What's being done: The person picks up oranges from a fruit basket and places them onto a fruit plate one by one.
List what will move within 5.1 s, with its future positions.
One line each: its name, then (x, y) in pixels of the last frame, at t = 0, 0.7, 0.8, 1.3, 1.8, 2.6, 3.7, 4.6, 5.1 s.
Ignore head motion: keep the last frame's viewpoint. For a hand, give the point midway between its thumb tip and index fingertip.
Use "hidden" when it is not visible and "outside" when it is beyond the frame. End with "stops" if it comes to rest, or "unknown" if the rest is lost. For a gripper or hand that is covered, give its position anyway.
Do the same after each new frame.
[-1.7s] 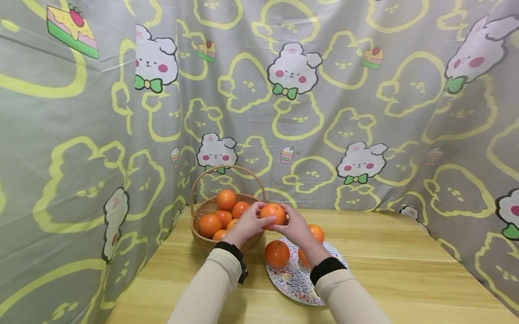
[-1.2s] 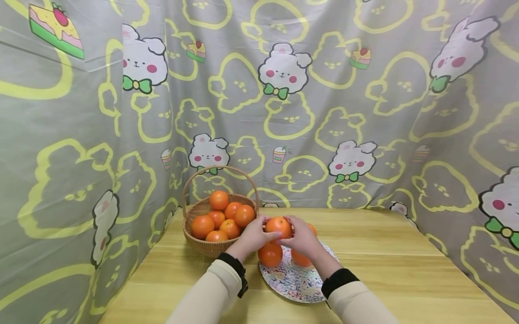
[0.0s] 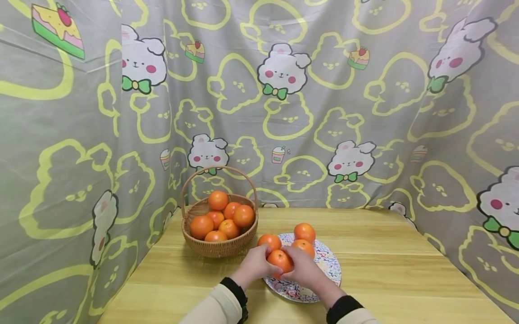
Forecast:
left hand: (284, 265) (277, 265) (277, 264) (275, 259) (274, 255) (271, 231) (249, 219) (231, 219) (242, 214)
right hand: (285, 264) (280, 264) (280, 262) (279, 258) (280, 254) (283, 228) (264, 215) (248, 219) (251, 218)

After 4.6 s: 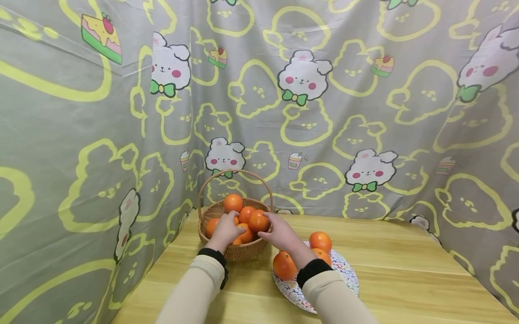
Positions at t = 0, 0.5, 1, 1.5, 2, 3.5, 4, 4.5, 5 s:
orange: (259, 221) (258, 220) (260, 219) (260, 224) (261, 226) (275, 221) (292, 225) (302, 244) (307, 266)
left hand: (247, 223) (258, 219) (262, 217) (262, 219) (267, 225) (279, 221) (295, 225) (303, 245) (310, 269)
right hand: (265, 224) (267, 222) (271, 221) (272, 224) (273, 225) (283, 221) (297, 225) (307, 246) (313, 268)

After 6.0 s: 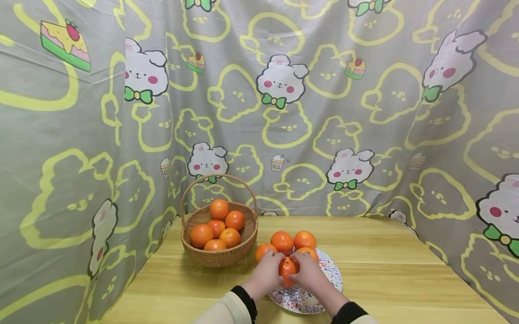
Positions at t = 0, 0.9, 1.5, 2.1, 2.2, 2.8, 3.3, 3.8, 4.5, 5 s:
orange: (215, 247) (215, 247) (215, 247) (215, 247) (215, 247) (215, 247) (215, 247) (215, 247) (215, 246) (228, 238)
left hand: (288, 271) (287, 265) (280, 246) (259, 231) (255, 229) (233, 225) (223, 232) (222, 244) (222, 244) (233, 236)
right hand: (294, 270) (293, 266) (289, 248) (266, 230) (263, 228) (247, 222) (244, 224) (241, 226) (243, 230) (245, 231)

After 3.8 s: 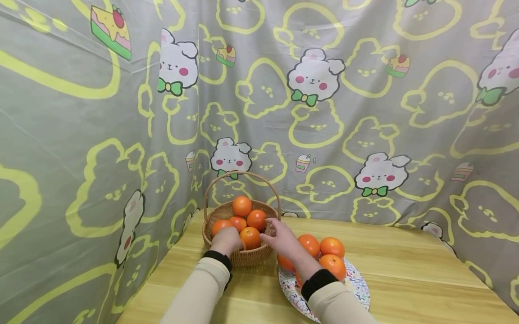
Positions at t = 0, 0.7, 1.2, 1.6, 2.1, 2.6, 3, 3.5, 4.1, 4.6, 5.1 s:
orange: (236, 246) (237, 245) (252, 238) (258, 228) (271, 230) (283, 233) (291, 235) (294, 257) (291, 270) (293, 275) (296, 279)
left hand: (244, 243) (245, 244) (257, 236) (265, 229) (278, 229) (289, 233) (296, 235) (299, 260) (297, 275) (296, 277) (297, 272)
right hand: (267, 228) (269, 231) (271, 233) (272, 231) (280, 228) (289, 231) (296, 233) (296, 257) (292, 272) (293, 272) (297, 272)

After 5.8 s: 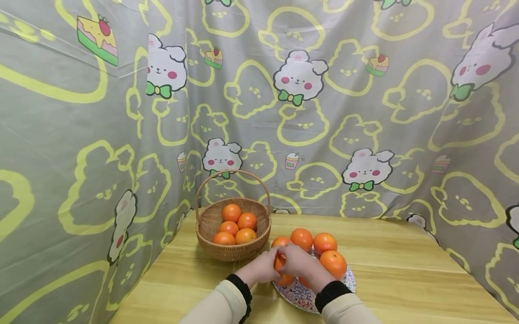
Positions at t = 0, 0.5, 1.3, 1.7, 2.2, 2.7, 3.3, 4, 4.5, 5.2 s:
orange: (224, 240) (224, 240) (224, 240) (224, 240) (224, 240) (224, 240) (224, 240) (226, 239) (229, 230) (239, 222)
left hand: (286, 264) (288, 259) (274, 228) (261, 223) (242, 219) (233, 220) (233, 231) (235, 239) (238, 225) (248, 223)
right hand: (283, 265) (283, 256) (281, 230) (270, 220) (260, 216) (252, 219) (250, 222) (252, 224) (254, 225) (255, 220)

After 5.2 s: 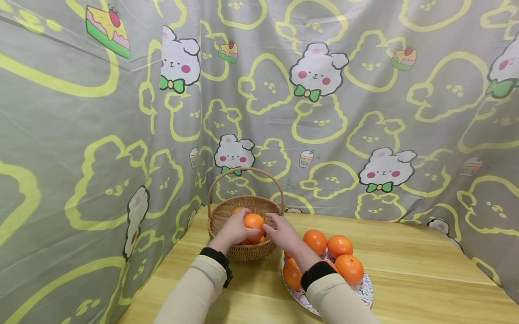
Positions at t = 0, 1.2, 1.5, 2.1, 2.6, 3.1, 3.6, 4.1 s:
orange: (253, 224) (294, 228) (310, 240) (329, 277) (333, 295) stops
left hand: (261, 223) (297, 228) (312, 239) (329, 279) (333, 297) (332, 293) stops
right hand: (269, 221) (300, 225) (316, 235) (334, 274) (339, 294) (339, 294) (334, 292) (335, 290)

